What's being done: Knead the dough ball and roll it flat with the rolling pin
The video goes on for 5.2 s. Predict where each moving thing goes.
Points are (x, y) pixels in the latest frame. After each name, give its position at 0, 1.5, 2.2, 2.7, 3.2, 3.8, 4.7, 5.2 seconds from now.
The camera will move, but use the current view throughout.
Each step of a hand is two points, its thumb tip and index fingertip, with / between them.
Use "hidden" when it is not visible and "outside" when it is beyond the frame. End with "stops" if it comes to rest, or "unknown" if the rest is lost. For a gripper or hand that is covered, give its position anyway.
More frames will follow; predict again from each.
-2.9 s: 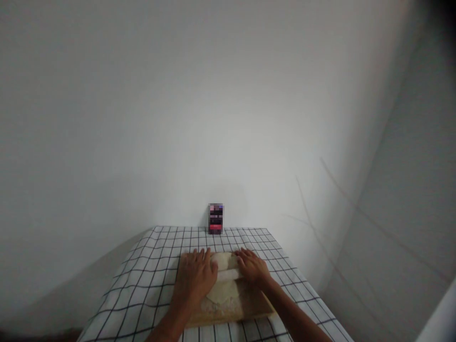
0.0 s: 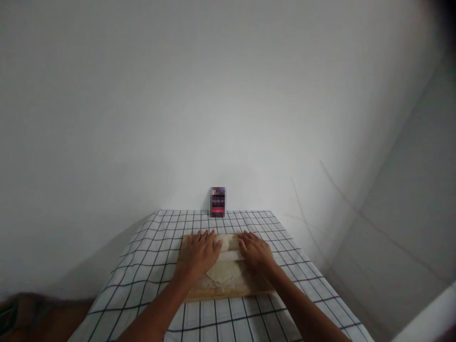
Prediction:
wooden rolling pin: (228, 256) (223, 246) (223, 252) (221, 254) (222, 249) (220, 258) (220, 257) (222, 253)
left hand: (219, 243)/(214, 233) (212, 236)/(215, 231) (210, 238)/(214, 232) (208, 243)/(212, 236) unknown
right hand: (241, 240)/(238, 238) (236, 239)/(235, 237) (238, 247)/(236, 246) (233, 252)/(233, 245) (234, 240)/(234, 240) (232, 255)/(234, 250) (230, 253)/(232, 247) (234, 242)/(234, 239)

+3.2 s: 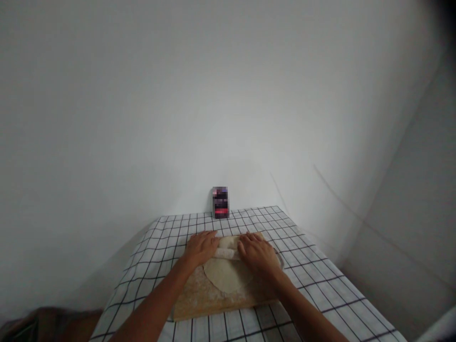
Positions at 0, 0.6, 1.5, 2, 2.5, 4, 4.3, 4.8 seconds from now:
wooden rolling pin: (229, 254) (227, 263) (227, 262) (230, 257) (226, 265) (228, 262) (225, 266) (223, 271)
right hand: (241, 243)/(241, 242) (240, 260)/(241, 253) (238, 258)/(240, 250) (241, 245)/(240, 242) (239, 261)/(240, 250) (239, 260)/(239, 251) (236, 271)/(235, 255) (235, 285)/(235, 261)

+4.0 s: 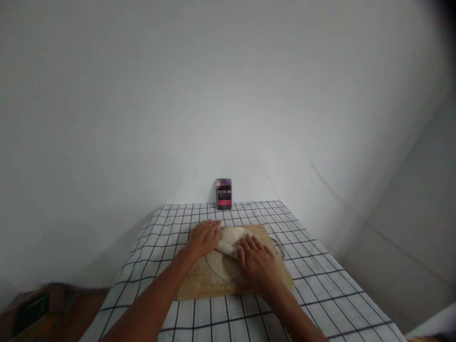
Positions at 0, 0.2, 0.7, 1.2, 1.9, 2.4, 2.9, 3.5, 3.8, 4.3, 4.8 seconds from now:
wooden rolling pin: (229, 250) (227, 253) (224, 258) (230, 247) (228, 257) (222, 261) (231, 249) (226, 254) (217, 260) (214, 279) (274, 220)
left hand: (219, 231)/(223, 224) (214, 237)/(218, 227) (209, 242)/(216, 233) (227, 231)/(225, 223) (216, 234)/(222, 227) (210, 239)/(217, 231) (225, 225)/(224, 224) (217, 232)/(221, 227) (203, 243)/(208, 231) (189, 266)/(194, 254) (201, 236)/(204, 234)
right hand: (240, 249)/(240, 241) (237, 258)/(237, 244) (236, 271)/(237, 249) (244, 252)/(243, 242) (237, 266)/(238, 251) (233, 278)/(229, 256) (247, 254)/(241, 246) (235, 263)/(236, 250) (231, 277)/(230, 257) (244, 294)/(232, 283) (281, 236)/(279, 242)

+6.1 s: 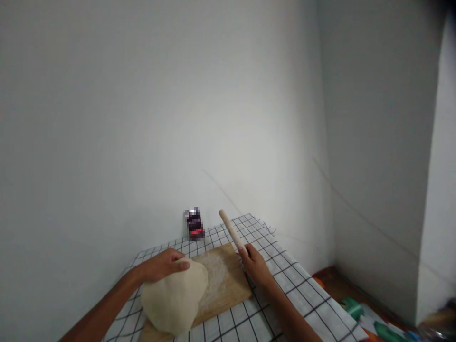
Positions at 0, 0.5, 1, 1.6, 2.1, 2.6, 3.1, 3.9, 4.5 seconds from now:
wooden rolling pin: (236, 238) (236, 236) (195, 275) (201, 275) (203, 287) (203, 272) (203, 286) (202, 277) (203, 279)
flattened dough: (175, 294) (197, 283) (193, 286) (200, 282) stops
left hand: (191, 262)/(180, 273) (208, 249)/(204, 253) (174, 258)/(179, 260) (184, 270)/(188, 259) (186, 289)/(189, 272) (189, 266)/(191, 259) (189, 286)/(188, 271) (189, 272)/(189, 262) (189, 275)/(189, 263)
right hand: (240, 246)/(240, 255) (237, 250)/(240, 254) (204, 267)/(226, 277) (208, 252)/(210, 254) (216, 269)/(214, 262) (206, 250)/(210, 255) (214, 272)/(214, 264) (206, 255)/(210, 257) (211, 256)/(212, 258)

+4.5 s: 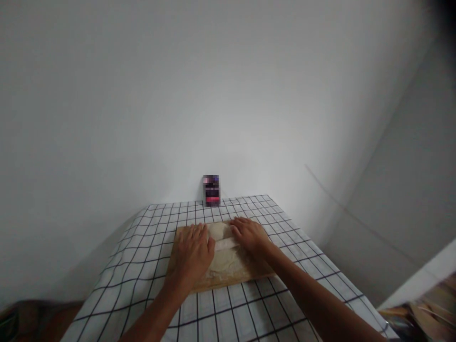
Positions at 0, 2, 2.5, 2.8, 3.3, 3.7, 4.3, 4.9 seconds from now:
wooden rolling pin: (222, 245) (223, 238) (217, 235) (222, 237) (224, 239) (224, 237) (231, 250) (218, 236)
right hand: (233, 226)/(230, 227) (228, 215)/(231, 221) (222, 211)/(230, 217) (227, 213)/(231, 218) (233, 218)/(234, 220) (230, 216)/(230, 219) (246, 237)/(241, 232) (229, 215)/(229, 220)

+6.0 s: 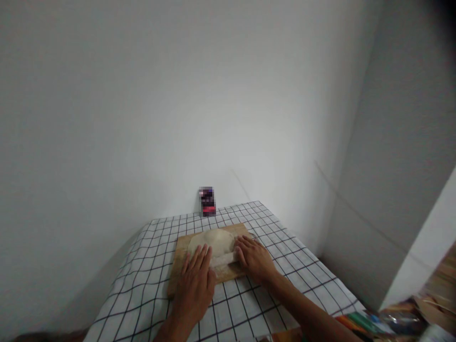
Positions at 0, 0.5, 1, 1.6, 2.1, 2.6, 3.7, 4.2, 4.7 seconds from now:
wooden rolling pin: (222, 260) (217, 246) (219, 244) (224, 251) (217, 246) (218, 243) (229, 250) (224, 246) (234, 252)
left hand: (209, 269)/(213, 249) (207, 247)/(206, 237) (211, 247)/(207, 236) (218, 262)/(218, 242) (214, 255)/(211, 241) (217, 251)/(212, 239) (224, 264)/(224, 244) (216, 255)/(215, 237) (238, 274)/(228, 249)
right hand: (237, 248)/(233, 241) (218, 226)/(221, 230) (221, 225)/(219, 227) (232, 233)/(228, 231) (213, 224)/(220, 229) unknown

